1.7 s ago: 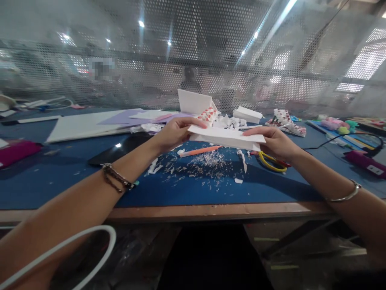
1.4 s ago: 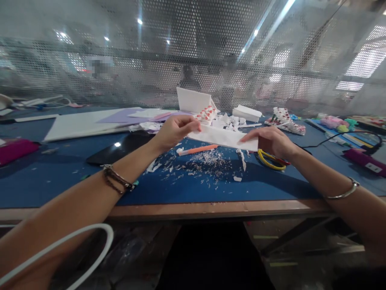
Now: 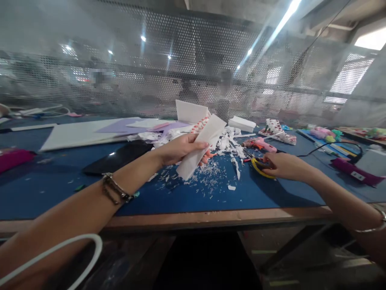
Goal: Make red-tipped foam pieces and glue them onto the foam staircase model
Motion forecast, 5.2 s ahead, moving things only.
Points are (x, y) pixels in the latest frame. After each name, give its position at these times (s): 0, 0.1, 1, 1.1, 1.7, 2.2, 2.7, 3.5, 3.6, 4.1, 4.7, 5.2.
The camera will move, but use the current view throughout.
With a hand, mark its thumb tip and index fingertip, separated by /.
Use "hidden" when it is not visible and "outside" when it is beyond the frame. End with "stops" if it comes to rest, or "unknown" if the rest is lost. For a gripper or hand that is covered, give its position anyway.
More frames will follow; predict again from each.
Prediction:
white paper sheet: (201, 147) (201, 147) (202, 146) (203, 147) (206, 144) (213, 153) (211, 154) (215, 144) (215, 144) (218, 146) (214, 141) (204, 136)
scissors with yellow and red handles: (259, 164) (260, 164) (250, 139) (242, 141) (240, 154) (242, 160) (242, 160) (245, 151) stops
left hand: (211, 147)/(208, 150) (211, 146)/(208, 148) (212, 145)/(209, 147) (211, 144)/(209, 147) (212, 140)/(213, 145) (220, 152)/(219, 155) (219, 152)/(217, 156) (216, 146)/(213, 154) (216, 146)/(212, 154) (218, 151)/(215, 156) (209, 149)/(206, 154) (203, 141)/(200, 148)
right hand: (264, 168)/(270, 167) (267, 168)/(269, 167) (245, 146)/(248, 150) (238, 149)/(241, 154) (235, 165)/(237, 161) (235, 173)/(242, 165) (239, 173)/(247, 168) (239, 158)/(252, 166) (240, 158)/(250, 167) (238, 157)/(249, 166) (239, 153)/(253, 165) (240, 152)/(249, 168)

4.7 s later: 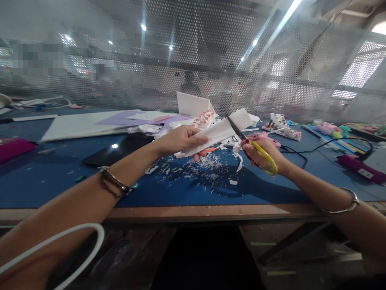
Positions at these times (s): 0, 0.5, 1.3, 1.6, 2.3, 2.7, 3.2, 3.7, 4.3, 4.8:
white paper sheet: (215, 134) (205, 128) (219, 134) (219, 135) (218, 136) (218, 134) (219, 132) (223, 138) (216, 145) (208, 122)
scissors with yellow and red handles: (250, 143) (249, 143) (245, 154) (243, 156) (244, 153) (244, 151) (246, 150) stops
left hand: (210, 142)/(207, 148) (204, 134)/(201, 141) (219, 139)/(216, 144) (220, 139)/(216, 145) (218, 139)/(216, 146) (219, 139)/(215, 145) (216, 135)/(215, 146) (222, 142)/(219, 150) (215, 151)/(212, 158) (208, 127)/(208, 135)
right hand: (241, 147)/(255, 160) (243, 146)/(251, 163) (236, 167)/(240, 159) (236, 169)/(241, 162) (236, 163)/(249, 162) (235, 159)/(251, 163) (237, 156)/(248, 164) (236, 155)/(251, 162) (237, 151)/(253, 162) (238, 158)/(241, 154)

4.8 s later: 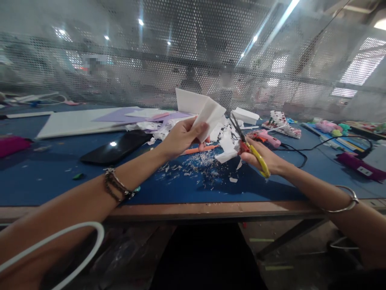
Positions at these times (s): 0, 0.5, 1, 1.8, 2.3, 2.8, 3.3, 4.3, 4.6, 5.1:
white paper sheet: (208, 118) (220, 129) (220, 131) (221, 139) (219, 150) (216, 148) (227, 152) (201, 127) (229, 142) (222, 141)
scissors with yellow and red handles: (248, 145) (240, 156) (241, 155) (239, 154) (239, 154) (249, 140) (243, 140) (281, 161) stops
left hand: (208, 124)/(208, 132) (221, 136)/(218, 140) (220, 136)/(217, 145) (226, 144)/(221, 152) (227, 148)/(223, 158) (222, 146)/(219, 151) (228, 153)/(223, 163) (199, 125)/(194, 135) (227, 147)/(225, 152) (223, 150)/(225, 150)
right hand: (239, 155)/(241, 152) (229, 174)/(234, 157) (230, 164)/(246, 164) (227, 160)/(241, 164) (227, 161)/(247, 164) (242, 146)/(252, 156) (238, 148)/(245, 163) (282, 164)/(294, 165) (244, 150)/(244, 148) (226, 150)/(230, 153)

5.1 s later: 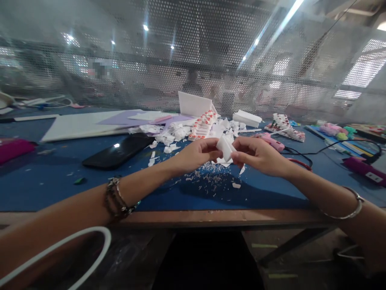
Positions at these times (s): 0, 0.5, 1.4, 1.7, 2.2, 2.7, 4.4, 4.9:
white paper sheet: (226, 146) (222, 150) (228, 154) (227, 155) (227, 154) (224, 166) (232, 158) (244, 162)
left hand: (226, 155)/(228, 155) (223, 146)/(224, 137) (229, 162)/(222, 166) (228, 160)/(223, 168) (224, 157)/(223, 165) (210, 163)/(202, 178) (222, 165)/(218, 166) (237, 188)/(235, 189)
right hand: (230, 156)/(234, 158) (235, 150)/(237, 158) (228, 165)/(232, 168) (229, 168)/(228, 174) (238, 159)/(243, 167) (275, 142)/(279, 149) (252, 160)/(249, 161) (251, 163)/(252, 163)

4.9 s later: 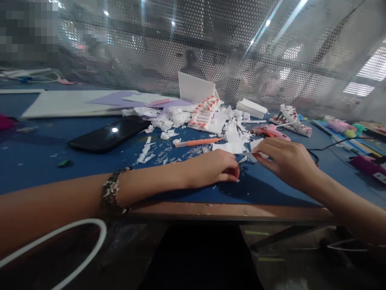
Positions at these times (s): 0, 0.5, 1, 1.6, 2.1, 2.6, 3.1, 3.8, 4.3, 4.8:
white paper sheet: (249, 154) (245, 168) (243, 168) (243, 166) (243, 165) (245, 162) (246, 161) (227, 61) (215, 144) (215, 147)
left hand: (238, 182)/(237, 182) (202, 138)/(208, 129) (223, 189)/(227, 190) (229, 184)/(228, 182) (227, 193)/(228, 185) (227, 186)/(225, 183) (226, 193)/(223, 184) (237, 82)/(238, 81) (210, 126)/(223, 123) (209, 181)/(221, 179)
right hand: (256, 156)/(256, 156) (245, 182)/(246, 186) (239, 190)/(233, 192) (238, 183)/(239, 185) (237, 189)/(235, 189) (236, 188)/(237, 189) (236, 185)/(239, 190) (235, 45)/(237, 47) (231, 169)/(231, 174) (230, 173)/(226, 177)

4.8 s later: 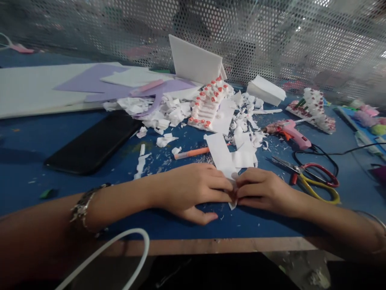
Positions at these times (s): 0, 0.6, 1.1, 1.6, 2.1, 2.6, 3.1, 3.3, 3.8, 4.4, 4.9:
white paper sheet: (224, 164) (222, 163) (223, 163) (223, 162) (223, 161) (222, 159) (223, 159) (223, 158) (222, 159) (223, 157) (245, 166)
left hand: (217, 216)/(230, 207) (215, 231)/(234, 205) (216, 229)/(232, 203) (216, 229)/(231, 203) (218, 226)/(230, 203) (233, 203)/(229, 192) (232, 192)/(227, 194) (231, 191)/(226, 193) (231, 197)/(229, 193) (231, 192)/(226, 190) (237, 158)/(234, 162)
right hand: (241, 203)/(236, 202) (237, 195)/(239, 197) (236, 193)/(239, 194) (238, 193)/(239, 194) (239, 192)/(237, 193) (239, 194)/(234, 195) (237, 193)/(236, 193) (237, 191)/(237, 192) (241, 192)/(236, 194) (237, 187)/(235, 189) (244, 163)/(238, 160)

